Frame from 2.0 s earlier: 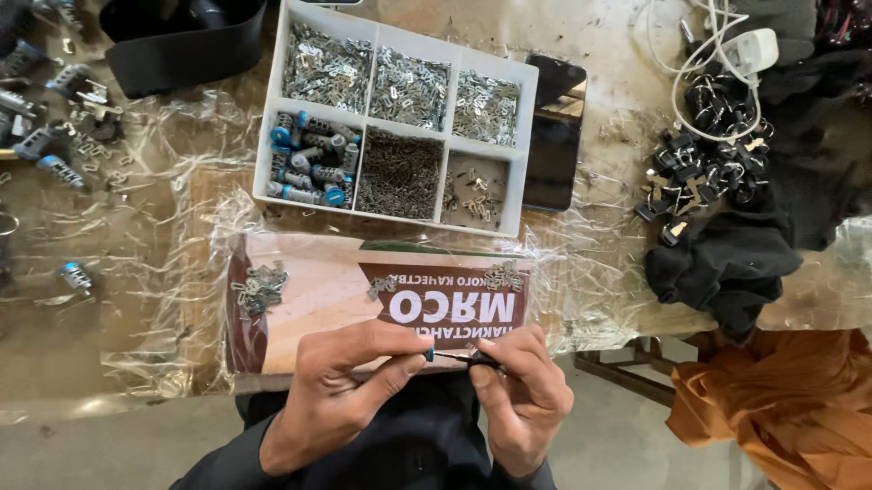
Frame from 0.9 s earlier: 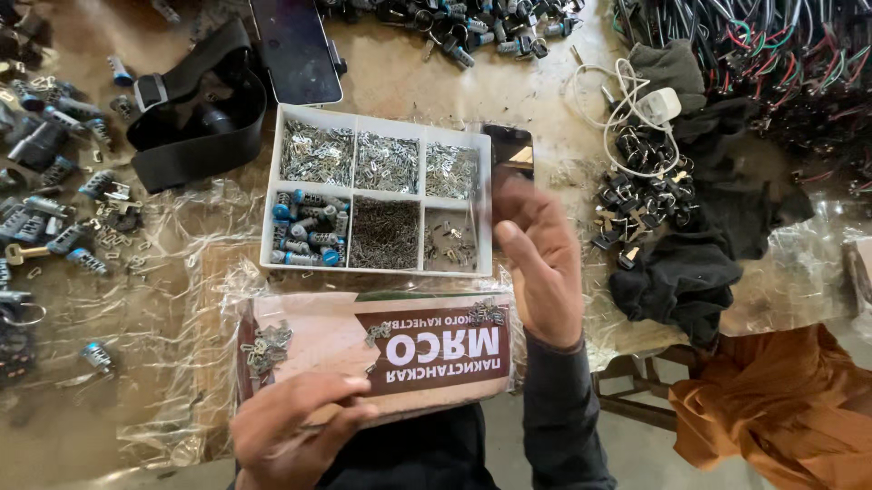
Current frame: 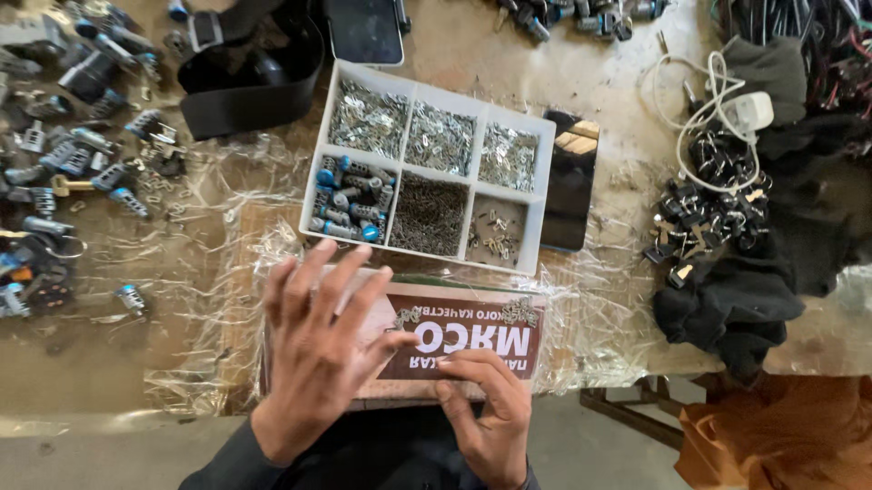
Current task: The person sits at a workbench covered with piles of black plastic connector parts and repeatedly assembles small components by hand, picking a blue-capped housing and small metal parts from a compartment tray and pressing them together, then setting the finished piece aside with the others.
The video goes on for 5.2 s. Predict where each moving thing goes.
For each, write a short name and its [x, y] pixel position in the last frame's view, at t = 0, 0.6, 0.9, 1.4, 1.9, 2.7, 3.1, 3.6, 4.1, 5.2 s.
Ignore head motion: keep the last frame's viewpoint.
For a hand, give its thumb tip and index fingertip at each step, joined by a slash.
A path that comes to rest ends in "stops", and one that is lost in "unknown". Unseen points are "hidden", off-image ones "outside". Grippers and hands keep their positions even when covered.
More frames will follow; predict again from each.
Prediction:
grey lock cylinder with blue cap: hidden hidden [433, 276] [460, 293] [413, 217] [414, 213] [417, 222] [419, 224] [420, 230] [413, 215]
left hand: [415, 335]/[384, 269] [368, 191]/[377, 189] [437, 295]/[427, 270] [452, 330]/[473, 284] [409, 240]/[409, 195] [421, 228]/[418, 182] [425, 232]/[429, 192] [428, 239]/[429, 195] [428, 241]/[436, 202] [417, 229]/[418, 186]
right hand: [442, 382]/[447, 367] [419, 369]/[422, 356] [465, 303]/[474, 273] [474, 307]/[468, 266] [431, 217]/[436, 205] [440, 211]/[440, 207] [442, 221]/[440, 211] [452, 225]/[447, 223] [448, 236]/[445, 223] [444, 224]/[438, 211]

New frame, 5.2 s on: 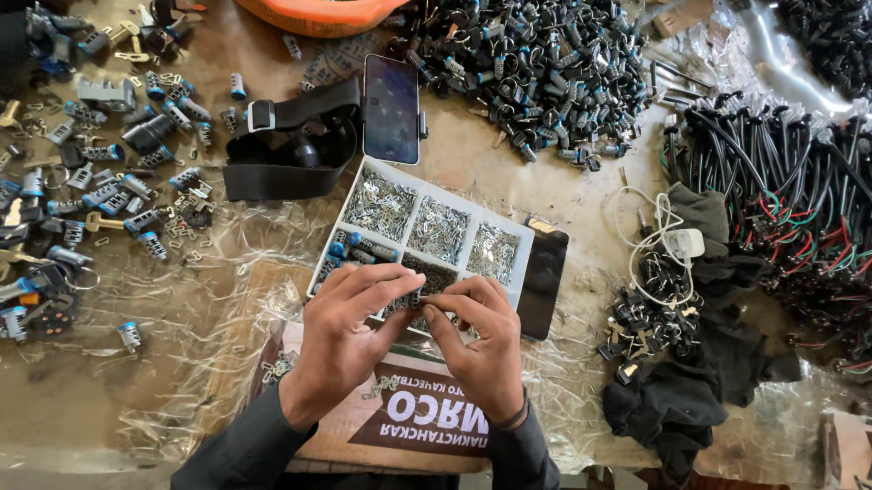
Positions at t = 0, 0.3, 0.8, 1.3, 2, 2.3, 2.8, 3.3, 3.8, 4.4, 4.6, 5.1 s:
left hand: [407, 311]/[415, 277] [409, 313]/[422, 282] [412, 318]/[421, 284] [411, 311]/[416, 272] [414, 313]/[420, 276] [415, 315]/[422, 276] [406, 318]/[425, 281] [410, 315]/[409, 272] [414, 319]/[414, 277] stops
right hand: [430, 309]/[427, 297] [431, 310]/[429, 301] [430, 306]/[433, 299] [436, 287]/[443, 276] [432, 302]/[435, 290] [426, 306]/[430, 294] [423, 309]/[430, 305] [428, 282]/[434, 272] [428, 302]/[433, 297] [425, 308]/[429, 305] [439, 293]/[448, 282] [423, 287]/[422, 277]

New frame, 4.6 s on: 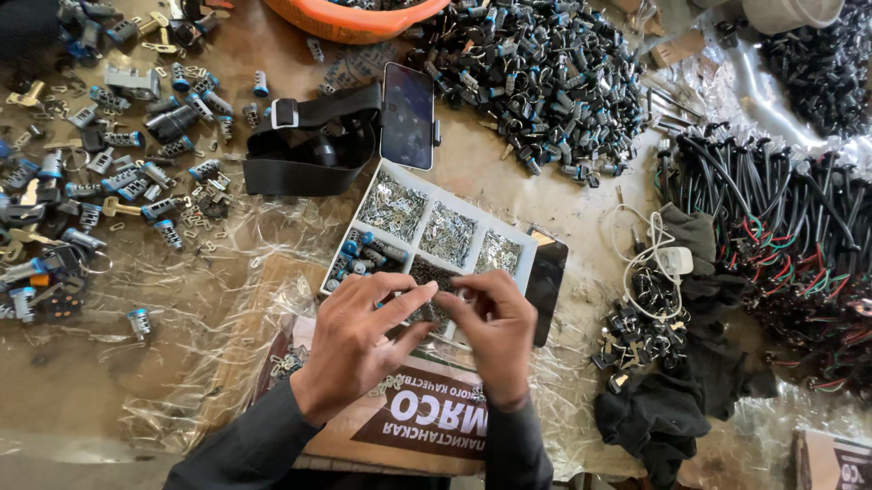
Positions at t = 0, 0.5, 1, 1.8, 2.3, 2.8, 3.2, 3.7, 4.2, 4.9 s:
grey lock cylinder with blue cap: [425, 309] [427, 306] [422, 307] [423, 311] [420, 317] [418, 318] [422, 316] [410, 317] [445, 479] [365, 407]
black-headed keys on a ring: hidden hidden hidden hidden hidden hidden [645, 315] [537, 396] [535, 410] [535, 410]
left hand: [428, 328]/[431, 286] [425, 324]/[432, 281] [427, 327]/[425, 283] [429, 331]/[429, 285] [424, 332]/[429, 290] [417, 340]/[417, 294] [423, 339]/[423, 293] [413, 342]/[413, 295] outside/[453, 455] [367, 421]/[366, 380]
right hand: [445, 298]/[454, 287] [429, 291]/[429, 281] [440, 308]/[439, 308] [441, 311]/[440, 313] [428, 320]/[437, 313] [620, 317]/[633, 316] [643, 317]/[655, 315] [543, 406]/[554, 388] [536, 481]/[519, 450] [351, 466]/[403, 398]

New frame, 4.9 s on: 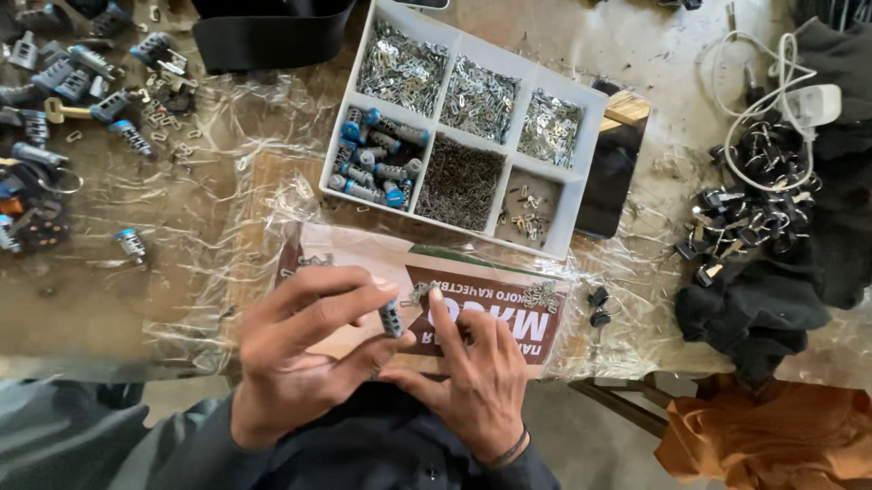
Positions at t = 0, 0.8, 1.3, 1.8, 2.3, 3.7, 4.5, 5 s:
grey lock cylinder with blue cap: [390, 316] [442, 360] [453, 369] [413, 356] [455, 380] [464, 374] [474, 383] [471, 382]
left hand: [395, 331]/[385, 285] [443, 385]/[442, 333] [446, 393]/[450, 356] [408, 380]/[404, 335] [444, 397]/[451, 356] [456, 396]/[463, 353] [463, 399]/[475, 364] [466, 404]/[469, 358]
right hand: [394, 373]/[441, 303] [478, 359]/[495, 360] [469, 375]/[474, 364] [426, 355]/[441, 300] [468, 379]/[489, 376] [460, 371]/[505, 336] [483, 391]/[492, 387] [480, 386]/[496, 381]

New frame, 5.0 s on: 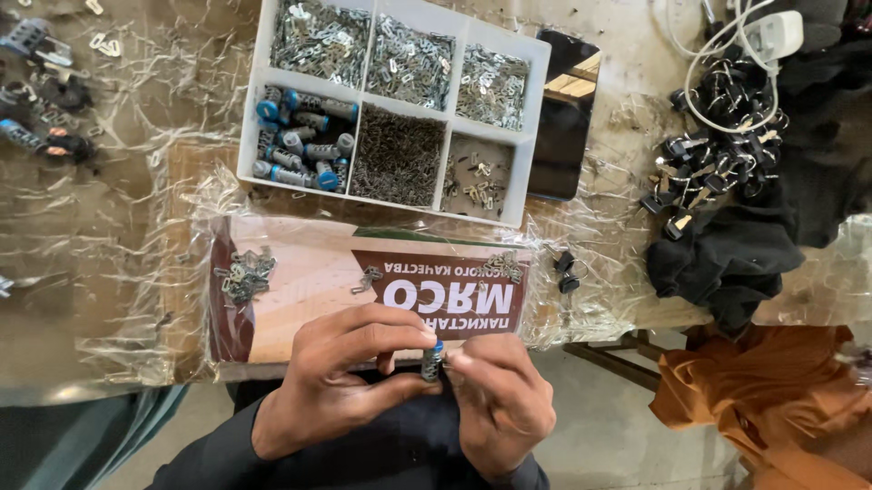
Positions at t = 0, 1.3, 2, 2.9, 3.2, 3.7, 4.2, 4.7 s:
grey lock cylinder with blue cap: [432, 361] [436, 364] [429, 363] [427, 352] [434, 353] [436, 365] [435, 358] [219, 336]
left hand: [430, 384]/[426, 337] [424, 378]/[432, 343] [422, 380]/[421, 344] [419, 371]/[422, 332] [426, 372]/[430, 333] [426, 382]/[430, 343] [423, 380]/[430, 346] [248, 355]/[197, 318]
right hand: [445, 363]/[458, 357] [464, 368]/[472, 365] [443, 370]/[449, 365] [435, 324]/[480, 276] [436, 365]/[442, 348] [459, 389]/[471, 385] [452, 367]/[458, 343] [290, 322]/[283, 255]

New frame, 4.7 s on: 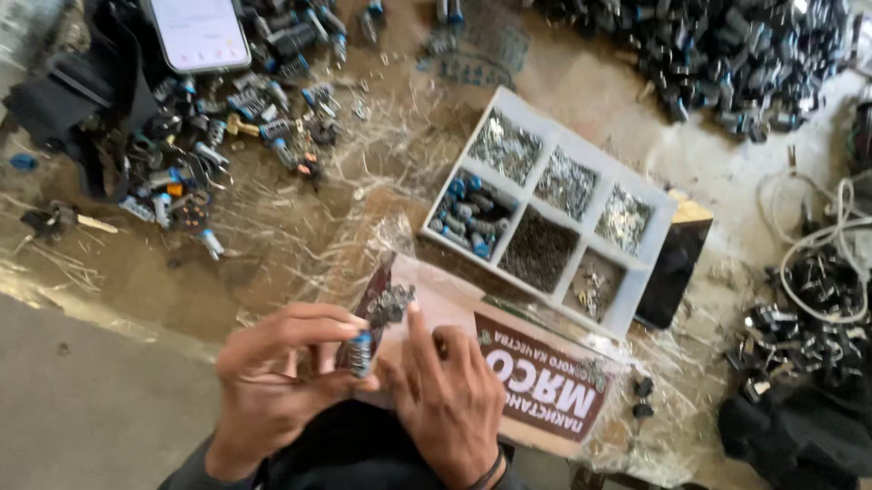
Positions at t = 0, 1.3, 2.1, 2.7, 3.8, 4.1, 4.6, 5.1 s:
grey lock cylinder with blue cap: [360, 353] [464, 404] [503, 430] [498, 413] [502, 413] [499, 414] [485, 402] [456, 366]
black-headed keys on a ring: [642, 397] [642, 397] [642, 397] [642, 397] [538, 434] [523, 424] [518, 418] [534, 398]
left hand: [371, 377]/[355, 332] [457, 428]/[463, 379] [488, 452]/[503, 401] [478, 418]/[499, 401] [496, 415]/[509, 395] [498, 418]/[510, 403] [471, 400]/[486, 391] [443, 370]/[451, 355]
right hand: [393, 360]/[416, 302] [503, 436]/[503, 429] [504, 454]/[518, 427] [651, 409]/[678, 403] [554, 432]/[565, 435] [539, 415]/[552, 416] [504, 414]/[533, 404] [536, 409]/[563, 389]

